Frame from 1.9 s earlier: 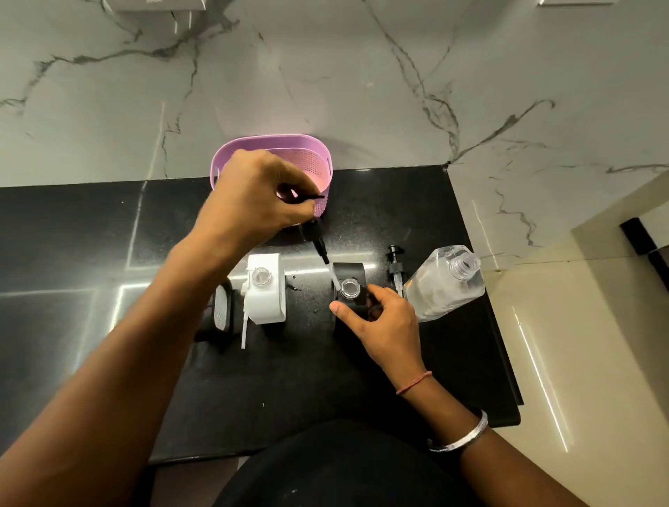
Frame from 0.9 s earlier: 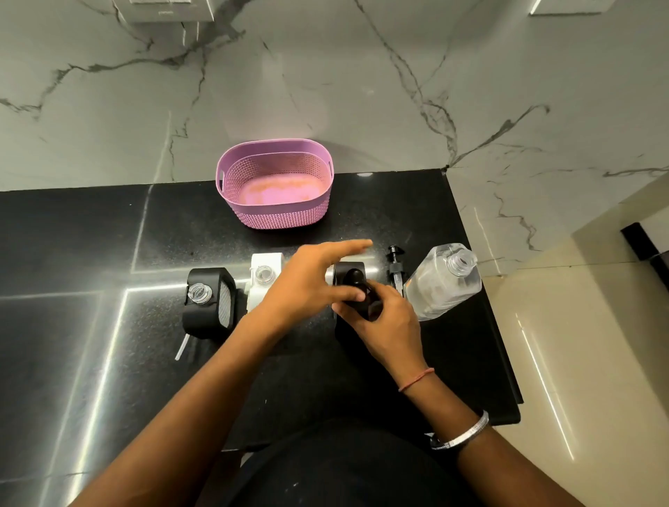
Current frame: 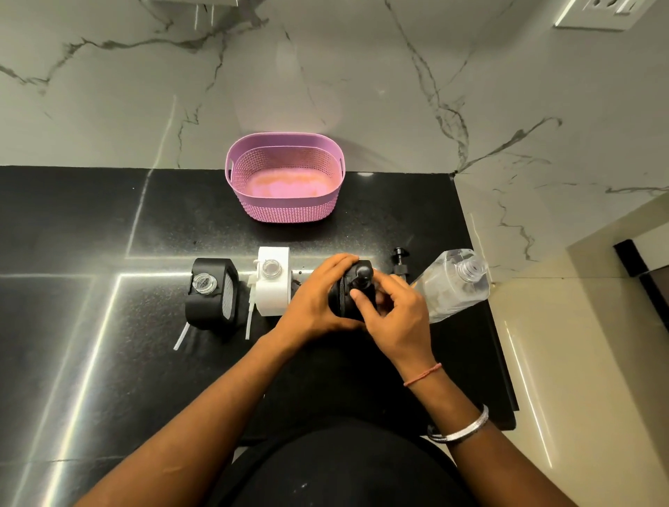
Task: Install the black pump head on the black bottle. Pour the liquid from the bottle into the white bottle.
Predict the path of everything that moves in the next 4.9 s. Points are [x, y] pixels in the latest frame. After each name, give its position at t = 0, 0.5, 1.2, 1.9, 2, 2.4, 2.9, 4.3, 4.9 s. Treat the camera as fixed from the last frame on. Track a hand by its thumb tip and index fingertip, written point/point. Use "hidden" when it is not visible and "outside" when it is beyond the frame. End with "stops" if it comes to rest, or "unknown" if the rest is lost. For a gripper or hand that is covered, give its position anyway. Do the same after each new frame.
black pump head: [363, 275] [364, 272] [362, 275] [362, 273] [361, 274] [363, 273] [362, 274] [358, 231] [358, 231]
black dispenser bottle: [352, 292] [351, 291] [351, 292] [350, 291] [350, 292] [350, 290] [349, 292] [351, 258] [351, 258]
left hand: [368, 323]/[358, 261] [363, 325]/[355, 259] [363, 324]/[356, 259] [365, 324]/[355, 257] [363, 323]/[355, 258] [365, 320]/[358, 259] [364, 318]/[356, 260] [332, 308]/[307, 261] [295, 300]/[256, 266]
right hand: [353, 291]/[362, 272] [349, 285]/[372, 283] [351, 285]/[364, 277] [345, 283]/[364, 271] [346, 287]/[355, 268] [338, 279]/[369, 281] [344, 282]/[367, 282] [411, 320]/[447, 299] [414, 294]/[465, 271]

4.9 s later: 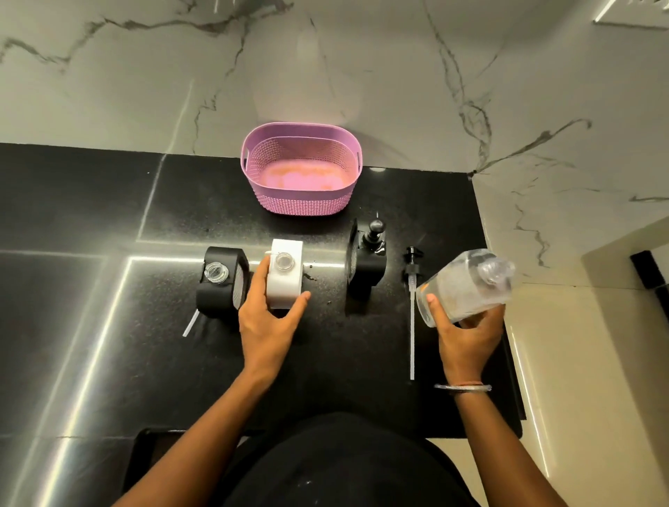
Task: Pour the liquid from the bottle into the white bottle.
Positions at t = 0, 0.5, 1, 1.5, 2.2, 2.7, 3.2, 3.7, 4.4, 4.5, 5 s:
white dispenser bottle: [284, 274] [296, 297] [299, 302] [305, 304] stops
clear plastic bottle: [464, 287] [450, 308] [368, 332] [367, 325] stops
left hand: [307, 295]/[270, 258] [306, 325]/[279, 282] [307, 334]/[281, 300] [313, 334]/[286, 296] stops
right hand: [429, 297]/[483, 278] [417, 349]/[441, 302] [359, 386]/[379, 332] [366, 366]/[380, 310] [370, 366]/[387, 295] stops

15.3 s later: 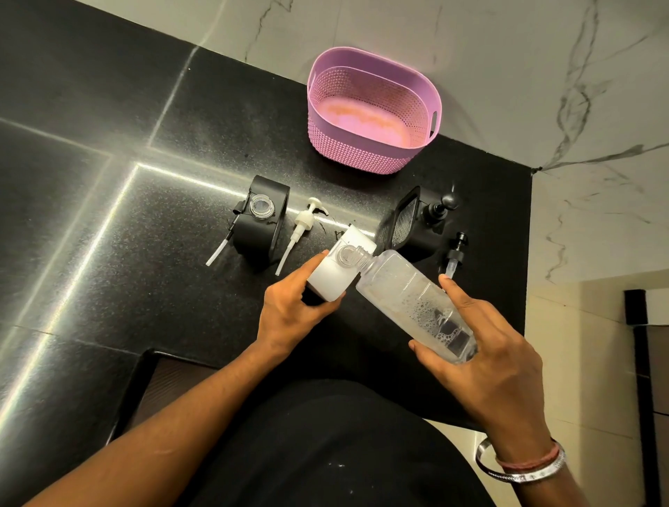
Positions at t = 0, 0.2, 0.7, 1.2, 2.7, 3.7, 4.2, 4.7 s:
left hand: [341, 297]/[322, 253] [341, 296]/[322, 252] [339, 296]/[322, 253] [349, 301]/[314, 263] [352, 307]/[313, 275] [353, 307]/[325, 261] stops

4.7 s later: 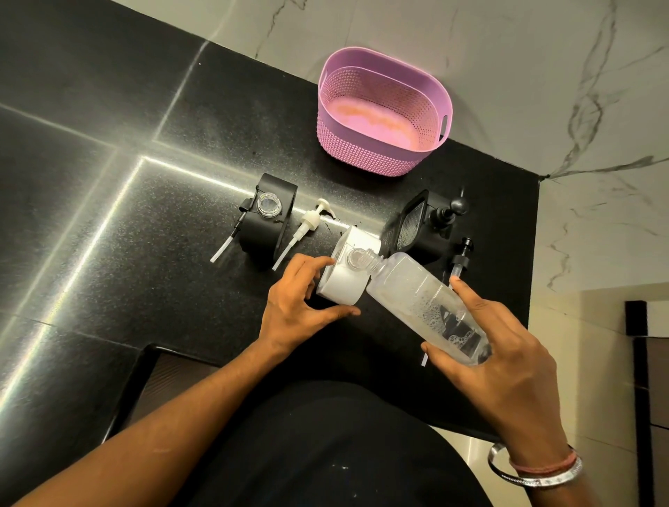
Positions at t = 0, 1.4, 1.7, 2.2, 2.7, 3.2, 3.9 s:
left hand: [356, 309]/[331, 263] [357, 308]/[331, 263] [357, 308]/[331, 263] [357, 308]/[331, 263] [358, 307]/[332, 262] [357, 312]/[320, 250] [355, 306]/[333, 255]

